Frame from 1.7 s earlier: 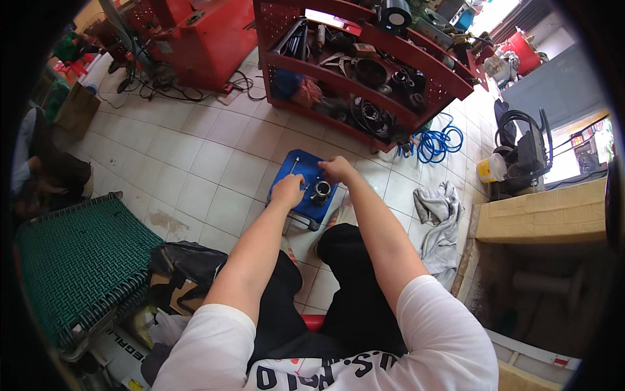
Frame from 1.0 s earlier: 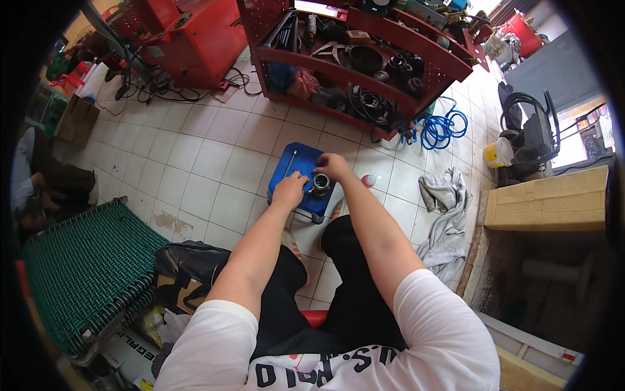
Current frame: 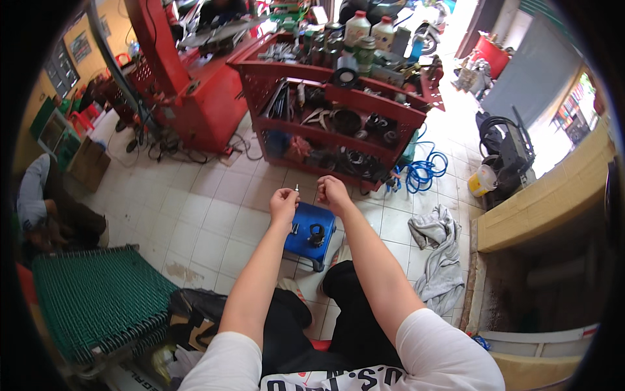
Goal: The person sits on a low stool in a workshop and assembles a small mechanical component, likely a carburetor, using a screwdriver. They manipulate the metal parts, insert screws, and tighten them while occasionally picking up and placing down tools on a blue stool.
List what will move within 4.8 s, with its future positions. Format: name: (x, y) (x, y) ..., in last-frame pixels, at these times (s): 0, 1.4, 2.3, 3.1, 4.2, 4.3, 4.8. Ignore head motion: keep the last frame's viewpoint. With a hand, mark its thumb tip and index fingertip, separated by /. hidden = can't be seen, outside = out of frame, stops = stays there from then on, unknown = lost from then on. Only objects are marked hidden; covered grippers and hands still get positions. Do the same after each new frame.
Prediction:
cylindrical metal cage assembly: (316, 235) (316, 239) (312, 222) (283, 204) (304, 218) stops
small silver bolt: (297, 189) (321, 189) (330, 185) (318, 198) (322, 202) stops
left hand: (298, 192)/(294, 192) (318, 249)/(319, 231) (314, 224)/(309, 205) (263, 186)/(284, 183) (294, 192)/(310, 199) stops
right hand: (323, 182)/(318, 181) (327, 189)/(318, 190) (340, 184)/(332, 187) (327, 195)/(321, 200) (319, 206)/(318, 200) stops

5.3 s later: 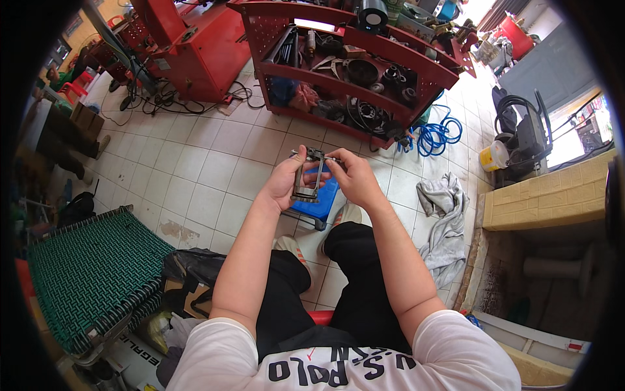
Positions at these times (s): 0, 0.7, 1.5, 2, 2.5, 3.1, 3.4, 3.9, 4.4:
left hand: (302, 145)/(319, 158) (312, 150)/(323, 158) (315, 152)/(321, 162) (310, 148)/(323, 161) (307, 146)/(324, 159) stops

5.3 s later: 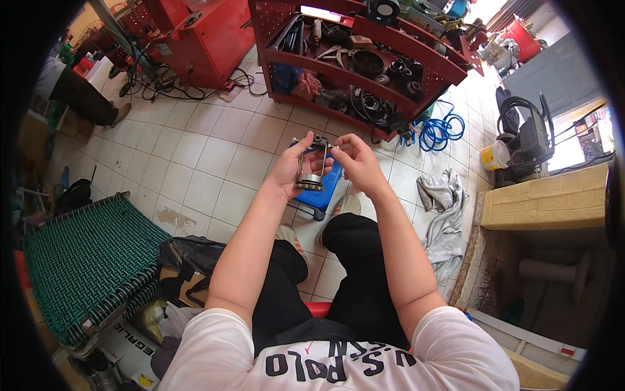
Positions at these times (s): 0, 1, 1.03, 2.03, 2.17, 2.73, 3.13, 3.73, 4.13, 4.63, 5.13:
cylindrical metal cage assembly: (313, 164) (316, 167) (316, 167) (315, 167) (315, 167) (319, 162) (322, 164) (326, 166) (325, 166) (320, 165) (325, 157)
left hand: (307, 131)/(322, 145) (312, 133)/(320, 142) (312, 133)/(320, 142) (317, 139)/(327, 147) (317, 139)/(329, 149) (310, 133)/(332, 144) (317, 141)/(331, 147) (320, 146)/(333, 148) (320, 145)/(333, 149) (320, 143)/(332, 149) (335, 164)/(329, 138)
right hand: (333, 151)/(336, 151) (337, 143)/(334, 147) (337, 143)/(335, 147) (335, 152)/(335, 151) (336, 153)/(336, 153) (339, 151)/(338, 149) (340, 152)/(339, 150) (341, 152)/(342, 147) (340, 153)/(344, 146) (357, 148)/(348, 140) (366, 136)/(360, 129)

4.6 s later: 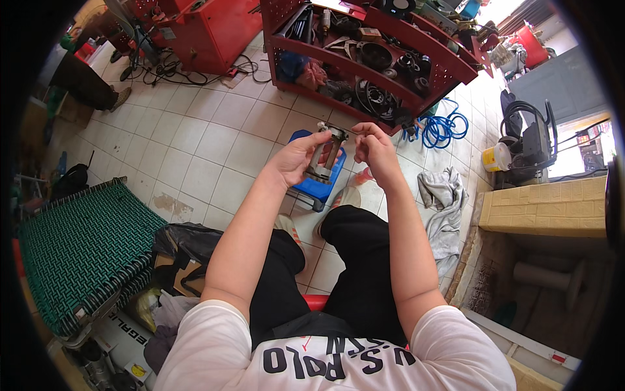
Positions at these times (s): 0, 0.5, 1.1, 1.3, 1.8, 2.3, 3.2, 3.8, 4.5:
cylindrical metal cage assembly: (325, 154) (331, 146) (329, 157) (325, 163) (323, 167) (320, 157) (324, 172) stops
left hand: (326, 132)/(338, 139) (341, 154)/(335, 127) (338, 148)/(338, 142) (334, 142)/(340, 153) (334, 143)/(338, 157) (328, 131)/(335, 146) (339, 153)/(341, 162) (345, 160)/(345, 171) (341, 154)/(341, 165)
right hand: (363, 139)/(354, 131) (372, 128)/(366, 120) (375, 126)/(371, 120) (374, 124)/(367, 124) (357, 137)/(347, 136) (359, 131)/(358, 131) (351, 157)/(347, 153) (350, 168)/(346, 166) (355, 166)/(344, 159)

